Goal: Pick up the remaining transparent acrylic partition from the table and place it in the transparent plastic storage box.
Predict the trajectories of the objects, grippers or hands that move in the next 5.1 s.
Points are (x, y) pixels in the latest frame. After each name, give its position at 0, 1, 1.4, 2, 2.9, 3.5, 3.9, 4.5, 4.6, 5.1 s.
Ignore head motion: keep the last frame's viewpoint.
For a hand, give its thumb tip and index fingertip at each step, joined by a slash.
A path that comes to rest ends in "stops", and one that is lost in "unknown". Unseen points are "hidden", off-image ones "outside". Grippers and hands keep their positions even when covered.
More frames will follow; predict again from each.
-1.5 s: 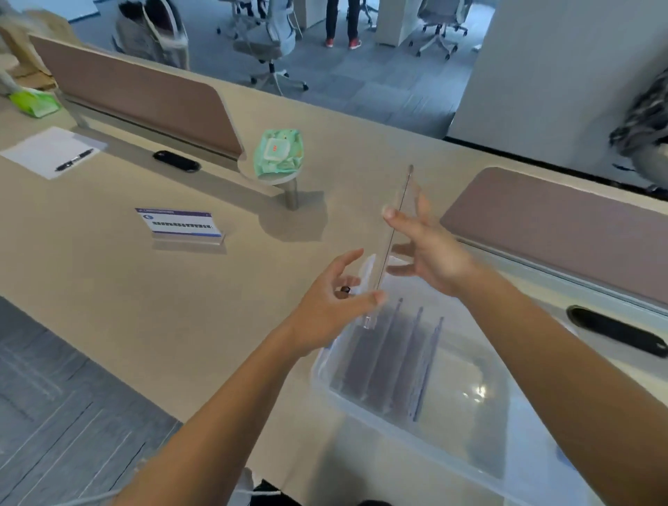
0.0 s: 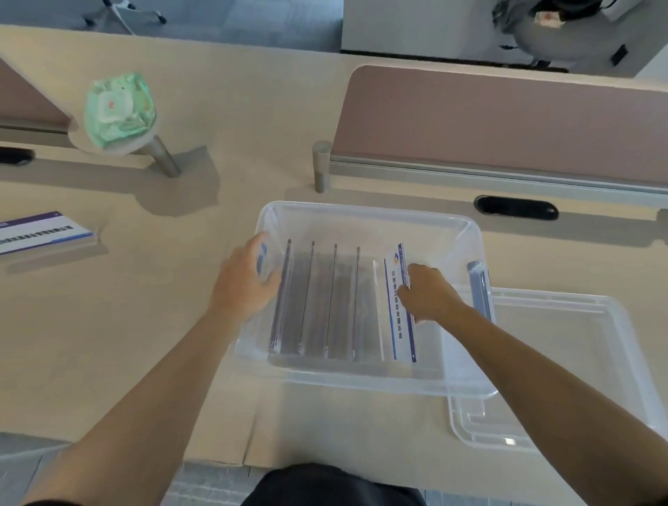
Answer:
acrylic sign holder with purple and white card: (400, 304) (391, 305) (384, 302) (382, 302) (379, 316) stops
acrylic sign holder with purple and white card: (38, 234) (38, 234) (38, 234) (38, 234) (38, 234) (38, 234) (38, 234) (38, 234) (32, 236) (70, 232)
left hand: (277, 272)/(266, 237) (271, 270)/(266, 232) (269, 269)/(265, 232) (270, 270)/(265, 233) (261, 279)/(251, 249) (45, 415)/(62, 412) outside outside outside outside
right hand: (410, 286)/(408, 289) (390, 346)/(392, 259) (379, 344)/(382, 256) (376, 343)/(380, 257) (374, 308)/(373, 266) (123, 376)/(140, 367) (32, 313)/(58, 321) outside/(18, 221) outside/(39, 221) (54, 207)/(68, 214)

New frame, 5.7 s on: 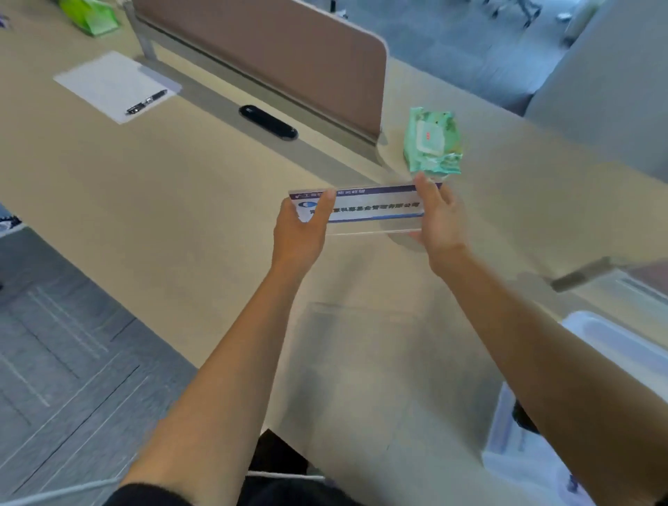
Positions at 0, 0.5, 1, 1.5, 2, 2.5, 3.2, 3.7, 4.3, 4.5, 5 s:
acrylic sign holder with purple and white card: (367, 204) (509, 313) outside outside outside outside outside outside outside outside outside
left hand: (329, 188)/(320, 201) (471, 350)/(482, 338) outside outside outside outside outside (596, 392)/(575, 347) (589, 384)/(579, 349) stops
right hand: (412, 174)/(405, 188) (659, 287)/(662, 313) outside outside outside outside outside outside outside outside outside

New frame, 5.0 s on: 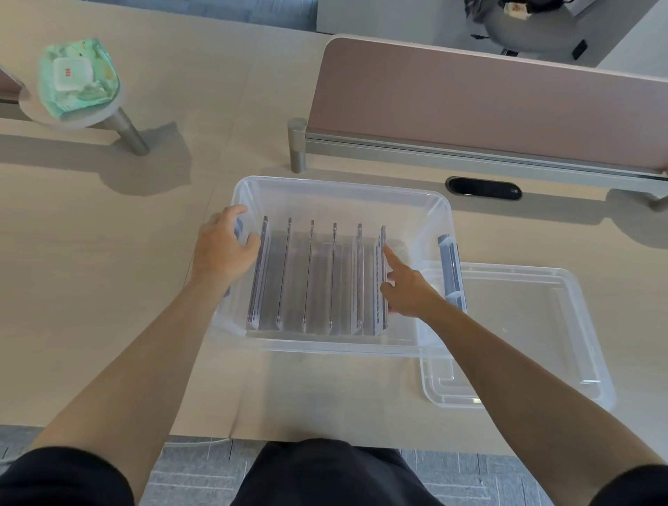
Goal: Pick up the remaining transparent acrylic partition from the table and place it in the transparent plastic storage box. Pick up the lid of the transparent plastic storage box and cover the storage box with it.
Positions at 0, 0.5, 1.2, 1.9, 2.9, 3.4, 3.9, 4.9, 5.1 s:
clear plastic box lid: (514, 334) (514, 334) (514, 334) (514, 334) (503, 342) (527, 315) (644, 310) (614, 384) (600, 377)
left hand: (252, 233)/(243, 210) (251, 233)/(244, 209) (249, 233)/(242, 209) (354, 240)/(345, 212) (465, 306)/(458, 263) (497, 277)/(484, 241) (639, 275)/(589, 245) (539, 337)/(499, 320) (546, 340)/(508, 310)
right hand: (380, 282)/(378, 242) (381, 282)/(380, 242) (381, 286)/(381, 245) (446, 252)/(441, 263) (527, 298)/(522, 265) (555, 268)/(555, 249) outside outside outside

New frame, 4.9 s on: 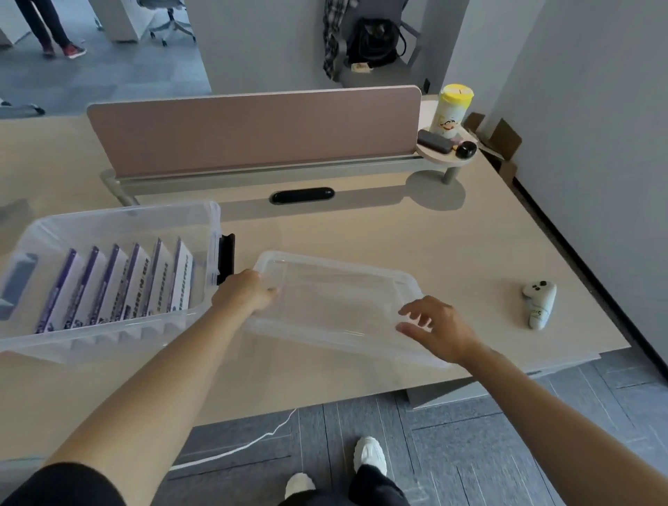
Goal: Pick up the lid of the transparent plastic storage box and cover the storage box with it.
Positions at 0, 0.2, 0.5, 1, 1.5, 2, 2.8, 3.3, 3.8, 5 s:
clear plastic box lid: (342, 308) (349, 309) (345, 305) (325, 236) (141, 260) (58, 254) (99, 268) (107, 267) (104, 268) (122, 270)
left hand: (277, 285)/(258, 282) (281, 286)/(262, 273) (280, 291)/(259, 278) (237, 260)/(205, 235) (8, 297)/(2, 289) outside outside/(2, 293) outside/(7, 291) (33, 270)/(30, 250) (28, 255)/(29, 279)
right hand: (395, 326)/(399, 316) (409, 296)/(413, 280) (401, 301)/(403, 290) (396, 216)/(393, 200) (275, 214)/(279, 191) (186, 227)/(181, 209) (205, 241)/(221, 233) (209, 242)/(221, 236) (186, 238)/(201, 216) (204, 228)/(246, 234)

